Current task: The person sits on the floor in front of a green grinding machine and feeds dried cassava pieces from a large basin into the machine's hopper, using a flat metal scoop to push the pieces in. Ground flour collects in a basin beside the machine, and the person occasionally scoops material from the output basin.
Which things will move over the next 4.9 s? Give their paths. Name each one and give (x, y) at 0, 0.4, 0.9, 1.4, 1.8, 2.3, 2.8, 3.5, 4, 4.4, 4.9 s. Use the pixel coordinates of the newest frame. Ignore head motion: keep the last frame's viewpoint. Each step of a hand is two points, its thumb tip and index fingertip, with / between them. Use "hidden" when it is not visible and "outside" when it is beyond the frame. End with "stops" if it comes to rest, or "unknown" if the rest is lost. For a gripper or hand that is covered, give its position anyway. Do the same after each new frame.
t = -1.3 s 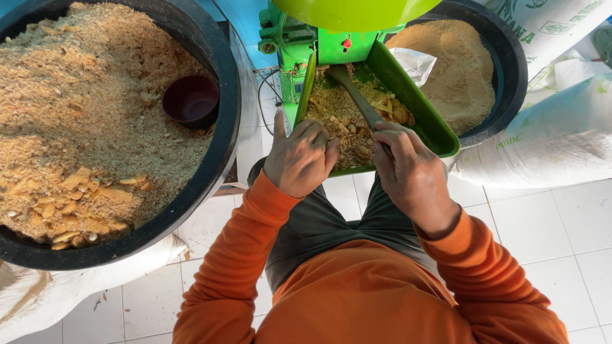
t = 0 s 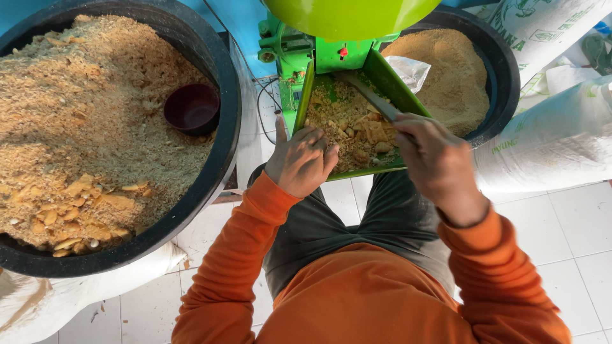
flat long-handled spatula: (380, 103) (370, 109) (386, 110) (391, 111) (368, 134) (365, 106) (458, 135) (369, 126) (408, 116) (398, 115) (387, 104)
left hand: (335, 146)/(322, 145) (334, 147)/(323, 146) (334, 148)/(324, 147) (335, 147)/(324, 147) (335, 147)/(321, 155) (305, 126)/(304, 127) (310, 92)/(307, 94) (295, 151)/(298, 151) (298, 132)/(296, 141) (308, 112)/(312, 111) (294, 156)/(294, 158)
right hand: (400, 133)/(400, 123) (382, 143)/(383, 134) (410, 152)/(410, 144) (416, 143)/(415, 136) (395, 174)/(398, 162) (371, 138)/(370, 128) (522, 176)/(531, 161) (379, 170)/(384, 161) (431, 153)/(435, 144) (407, 152)/(409, 143) (397, 138)/(398, 126)

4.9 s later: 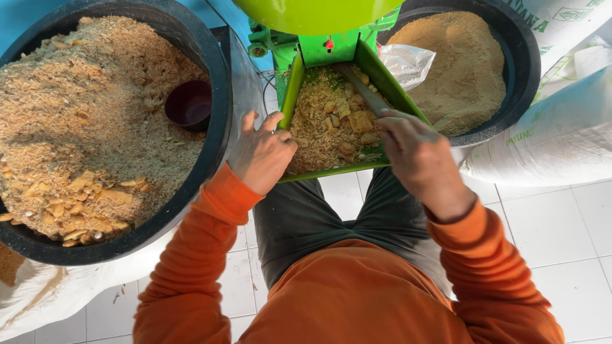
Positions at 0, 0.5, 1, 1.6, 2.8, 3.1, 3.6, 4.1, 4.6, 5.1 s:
flat long-handled spatula: (371, 98) (356, 120) (344, 121) (379, 116) (375, 102) (377, 97) (371, 107) (360, 118) (372, 117) (354, 118)
left hand: (282, 152)/(283, 155) (297, 124)/(297, 125) (296, 138)/(298, 136) (300, 134)/(306, 123) (313, 120)/(312, 116) (311, 91)/(315, 86) (301, 103)/(304, 102) (309, 147)/(309, 134) (317, 150)/(314, 133) (318, 155)/(316, 139)
right hand: (383, 134)/(383, 122) (380, 161)/(382, 149) (356, 158)/(355, 148) (416, 154)/(413, 144) (393, 144)/(394, 136) (393, 136)/(395, 125) (386, 146)/(388, 136) (374, 166)/(376, 156) (393, 153)/(401, 151) (380, 159)/(386, 155)

